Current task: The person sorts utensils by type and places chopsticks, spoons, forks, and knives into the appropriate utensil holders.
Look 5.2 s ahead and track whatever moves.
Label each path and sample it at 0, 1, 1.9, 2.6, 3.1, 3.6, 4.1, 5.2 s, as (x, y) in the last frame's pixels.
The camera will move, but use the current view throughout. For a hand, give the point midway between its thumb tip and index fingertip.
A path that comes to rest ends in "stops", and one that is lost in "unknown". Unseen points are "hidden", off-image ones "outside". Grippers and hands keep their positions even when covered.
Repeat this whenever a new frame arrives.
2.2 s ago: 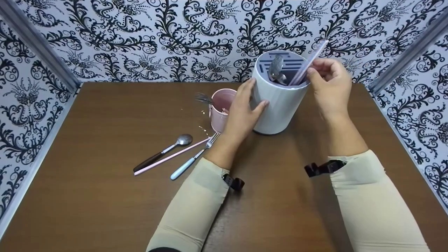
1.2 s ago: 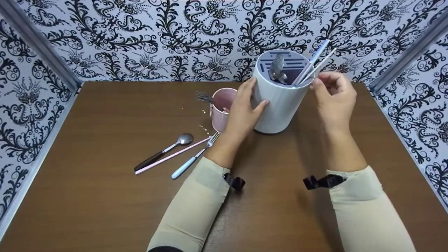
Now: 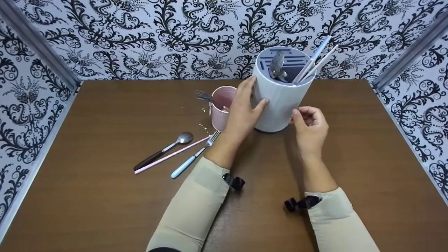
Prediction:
mint green chopstick: hidden hidden (220, 170) (220, 170) (224, 167) (227, 166) (242, 156) (284, 52)
left hand: (262, 89) (262, 91) (249, 122) (228, 162) (225, 168) (227, 171) (241, 160) (288, 70)

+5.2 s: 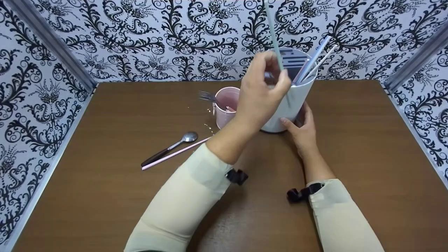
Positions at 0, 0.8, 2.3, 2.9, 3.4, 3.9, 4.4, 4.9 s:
mint green chopstick: (278, 53) (303, 50) (312, 69) stops
left hand: (285, 70) (305, 58) (315, 69) (313, 82) (295, 107) (273, 123) (259, 127) (245, 128)

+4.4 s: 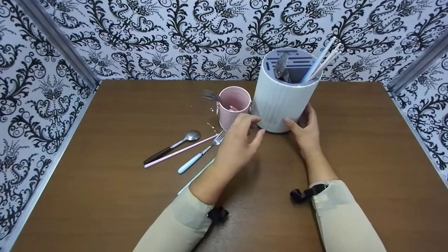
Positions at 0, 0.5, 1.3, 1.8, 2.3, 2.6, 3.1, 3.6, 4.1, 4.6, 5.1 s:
mint green chopstick: (209, 165) (209, 165) (209, 165) (209, 165) (211, 166) (212, 166) (214, 167) (218, 165) (228, 162) (239, 153) (255, 133)
left hand: (263, 127) (249, 127) (228, 154) (218, 159) (218, 160) (218, 164) (221, 166) (225, 165) (234, 161) (242, 154) (256, 134)

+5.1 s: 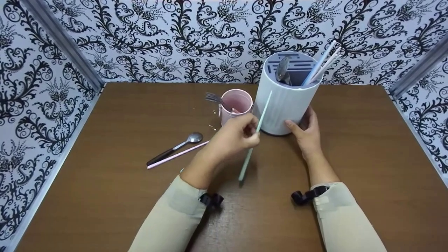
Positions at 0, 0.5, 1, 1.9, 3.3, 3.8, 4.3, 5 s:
mint green chopstick: (256, 135) (274, 100) (287, 57) (311, 65) (315, 71) stops
left hand: (258, 136) (276, 103) (292, 63) (313, 64) (316, 70) (316, 74) (306, 86) (280, 118)

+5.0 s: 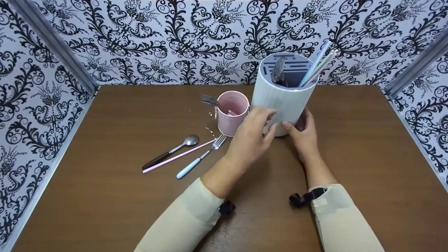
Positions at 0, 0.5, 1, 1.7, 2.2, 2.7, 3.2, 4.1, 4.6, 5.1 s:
left hand: (277, 120) (260, 135) (241, 123) (224, 134) (215, 147) (209, 157) (204, 157) (201, 160) (201, 162) (201, 165)
right hand: (295, 115) (295, 116) (294, 116) (295, 116) (295, 116) (299, 118) (299, 121) (251, 119) (247, 117) (244, 116)

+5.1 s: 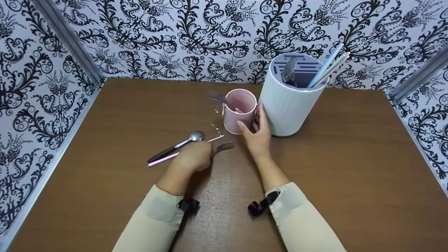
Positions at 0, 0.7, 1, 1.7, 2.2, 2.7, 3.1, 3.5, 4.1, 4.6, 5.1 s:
fork with light blue handle: (206, 159) (208, 159) (210, 154) (224, 113) (228, 96) (231, 104) (233, 108) stops
left hand: (207, 161) (208, 162) (215, 153) (227, 109) (228, 95) (232, 104) (234, 106) (234, 109) (234, 112) (234, 112) (232, 110)

